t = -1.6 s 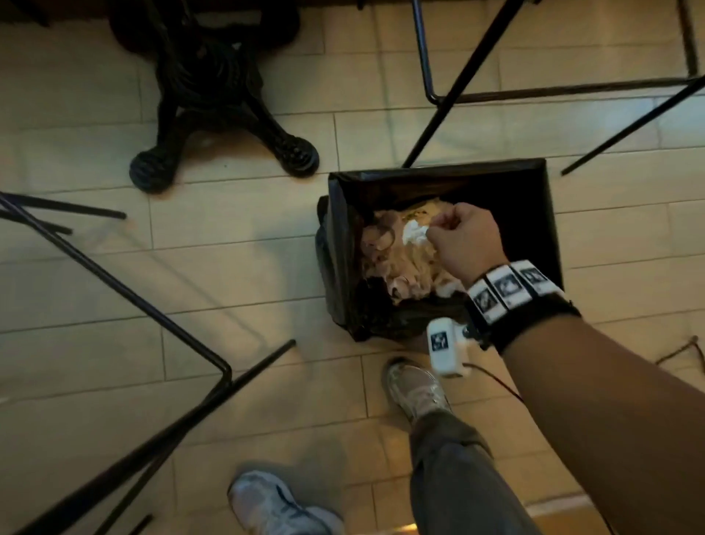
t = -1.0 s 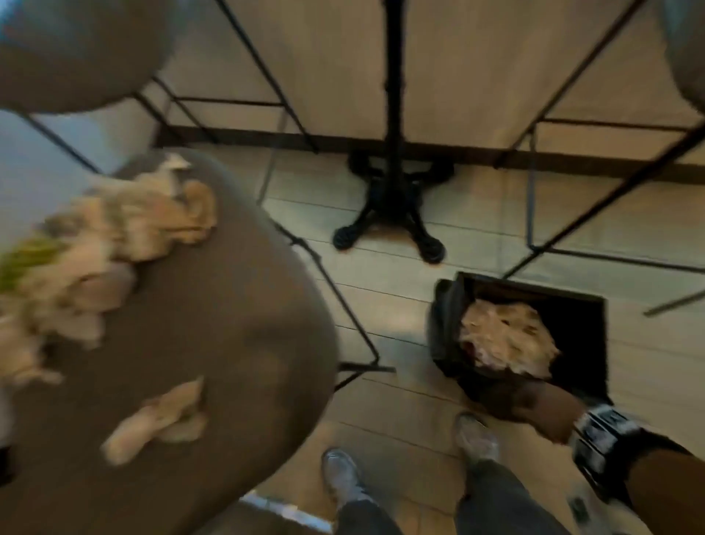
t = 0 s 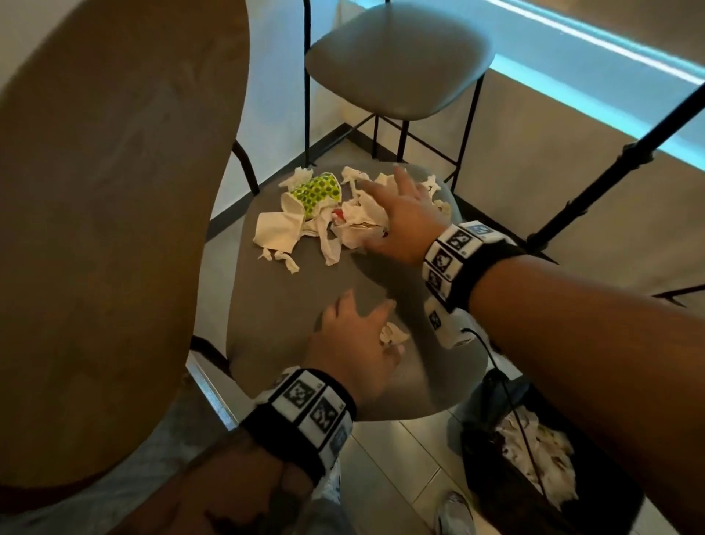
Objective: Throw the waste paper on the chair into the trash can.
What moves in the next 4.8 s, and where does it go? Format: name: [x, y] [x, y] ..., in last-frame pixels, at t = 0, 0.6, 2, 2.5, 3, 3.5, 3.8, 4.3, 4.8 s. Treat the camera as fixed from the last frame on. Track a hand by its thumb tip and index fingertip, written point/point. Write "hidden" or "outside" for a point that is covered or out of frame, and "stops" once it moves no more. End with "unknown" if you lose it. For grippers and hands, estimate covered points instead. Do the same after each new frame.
white and brown paper wad: [392, 334] [361, 321] [617, 422] [563, 441] hidden hidden hidden hidden hidden
white napkin with red patch: [358, 221] [360, 231] [658, 488] [585, 489] [560, 458] stops
crumpled brown napkin: [442, 208] [442, 208] [442, 208] [442, 208] [442, 208] [442, 208] [442, 208] [435, 227] [496, 245]
ragged white tissue piece: [327, 232] [327, 232] [327, 232] [327, 232] [327, 232] [327, 232] [327, 232] [333, 208] [373, 253]
left hand: [401, 347]/[394, 297] [352, 328]/[357, 302] [607, 421]/[606, 406] [566, 445]/[551, 428] [595, 460]/[582, 426] [456, 387]/[453, 365] [365, 262]/[354, 239] [341, 240]/[336, 212] [361, 239]/[367, 229]
right hand: [361, 242]/[363, 183] [359, 259]/[366, 226] [702, 494]/[693, 482] [622, 482]/[614, 487] [607, 516]/[606, 517] [569, 419]/[564, 407] [477, 253]/[480, 239] [435, 229]/[439, 220] [493, 244]/[498, 243]

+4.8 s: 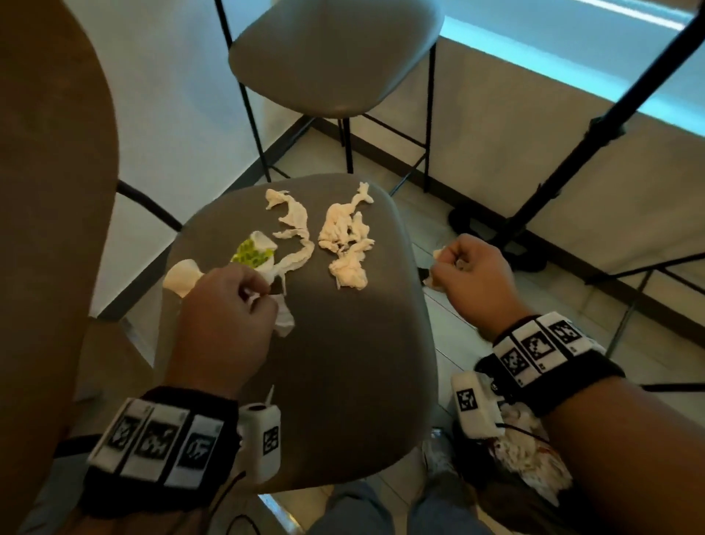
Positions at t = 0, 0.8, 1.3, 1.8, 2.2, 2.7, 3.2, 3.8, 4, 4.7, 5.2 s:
crumpled brown napkin: [434, 270] [540, 385] [695, 522] [589, 490] hidden hidden hidden hidden hidden hidden hidden
ragged white tissue piece: [280, 309] [353, 357] [661, 481] [579, 461] [580, 456] hidden hidden hidden hidden hidden hidden
folded cream paper: [183, 277] [183, 277] [183, 277] [183, 277] [183, 277] [183, 277] [189, 286] [197, 286] [168, 275] [525, 369] [526, 430]
crumpled white tissue: [345, 224] [345, 224] [345, 224] [345, 224] [345, 224] [345, 224] [338, 222] [356, 208] [377, 199] [694, 474] [602, 500]
left hand: [268, 290]/[269, 281] [341, 355]/[334, 360] [626, 472]/[636, 473] [593, 477]/[573, 444] [569, 481]/[548, 440] [395, 468]/[392, 429] [204, 317]/[148, 269] [206, 297]/[179, 266] [185, 287]/[151, 256] [579, 393]/[577, 377] [566, 448]/[557, 437]
right hand: [432, 268]/[437, 267] [537, 382]/[542, 383] [689, 521]/[686, 530] [614, 493]/[604, 496] [589, 523]/[584, 526] [517, 409]/[509, 406] [319, 228]/[323, 188] [335, 225]/[338, 210] [352, 200]/[356, 191] [687, 450]/[697, 458] [603, 486]/[605, 487]

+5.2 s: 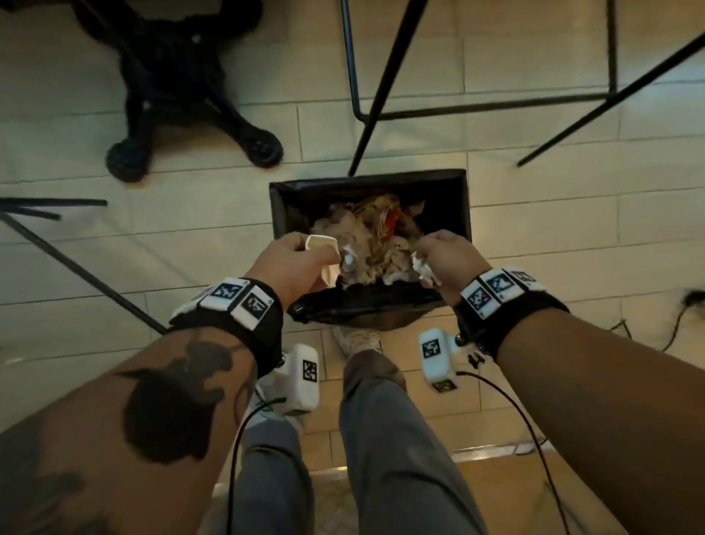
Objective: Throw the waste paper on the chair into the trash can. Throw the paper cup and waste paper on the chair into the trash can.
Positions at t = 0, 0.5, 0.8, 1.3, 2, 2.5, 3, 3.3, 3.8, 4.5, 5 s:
folded cream paper: [324, 254] [349, 259] stops
crumpled white tissue: [423, 267] [390, 269] hidden hidden hidden hidden hidden hidden hidden hidden hidden
long twisted tissue strip with wad: hidden hidden hidden hidden hidden hidden hidden hidden [439, 265] [370, 273] hidden
left hand: [340, 256]/[330, 249] [338, 232]/[301, 237] [227, 282]/[215, 244] unknown
right hand: [416, 251]/[417, 252] [417, 221]/[416, 244] [384, 246]/[388, 242] unknown

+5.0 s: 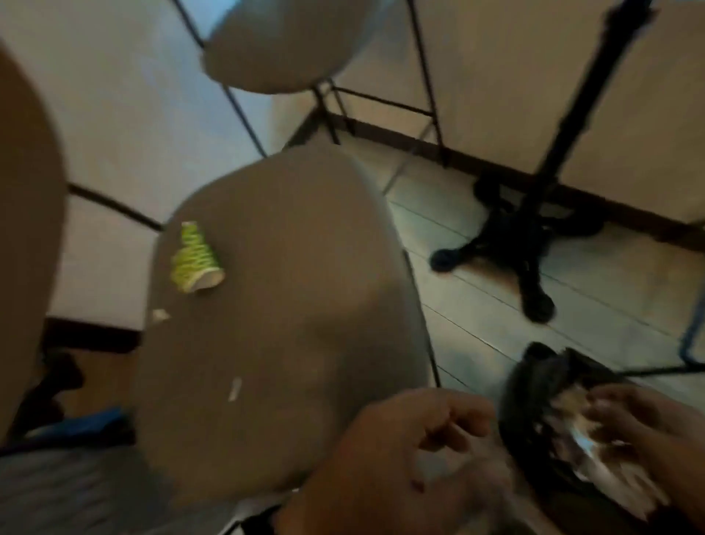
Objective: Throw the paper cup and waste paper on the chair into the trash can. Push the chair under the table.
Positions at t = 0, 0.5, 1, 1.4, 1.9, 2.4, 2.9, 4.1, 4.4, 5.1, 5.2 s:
tiny white paper scraps: [160, 315] [160, 315] [166, 318] [181, 312] [247, 294] hidden hidden hidden hidden hidden hidden
crushed green patterned paper cup: [195, 263] [195, 263] [194, 256] [250, 256] [434, 270] outside [679, 484] [667, 458] stops
left hand: [514, 470]/[517, 412] [241, 388]/[210, 331] [153, 325]/[152, 310] [156, 311]/[162, 304] [240, 287]/[242, 290] [659, 405]/[666, 407] [642, 456]/[649, 457] unknown
right hand: [589, 405]/[592, 414] [195, 274]/[200, 234] [202, 275]/[190, 248] [249, 281]/[227, 251] [416, 303]/[405, 258] outside [685, 492]/[685, 498] unknown

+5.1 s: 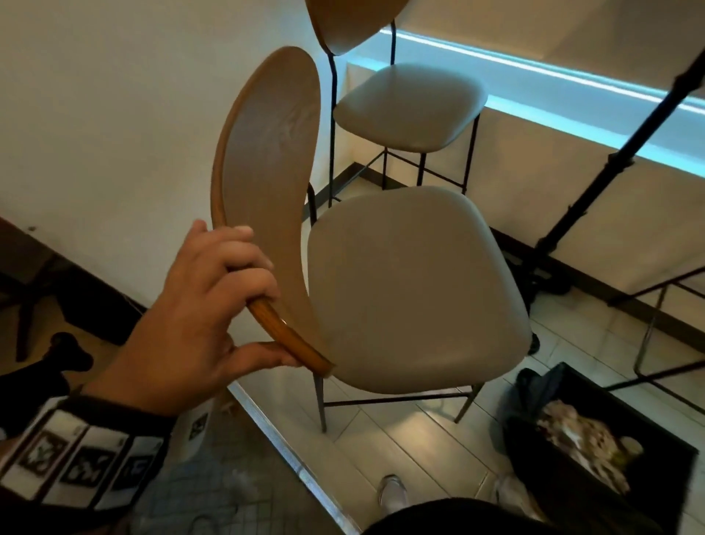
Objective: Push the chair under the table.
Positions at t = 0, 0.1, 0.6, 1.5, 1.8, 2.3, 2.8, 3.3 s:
gray chair with wooden backrest: hidden hidden hidden [546, 211] [572, 201] [631, 208] [630, 187] [649, 156]

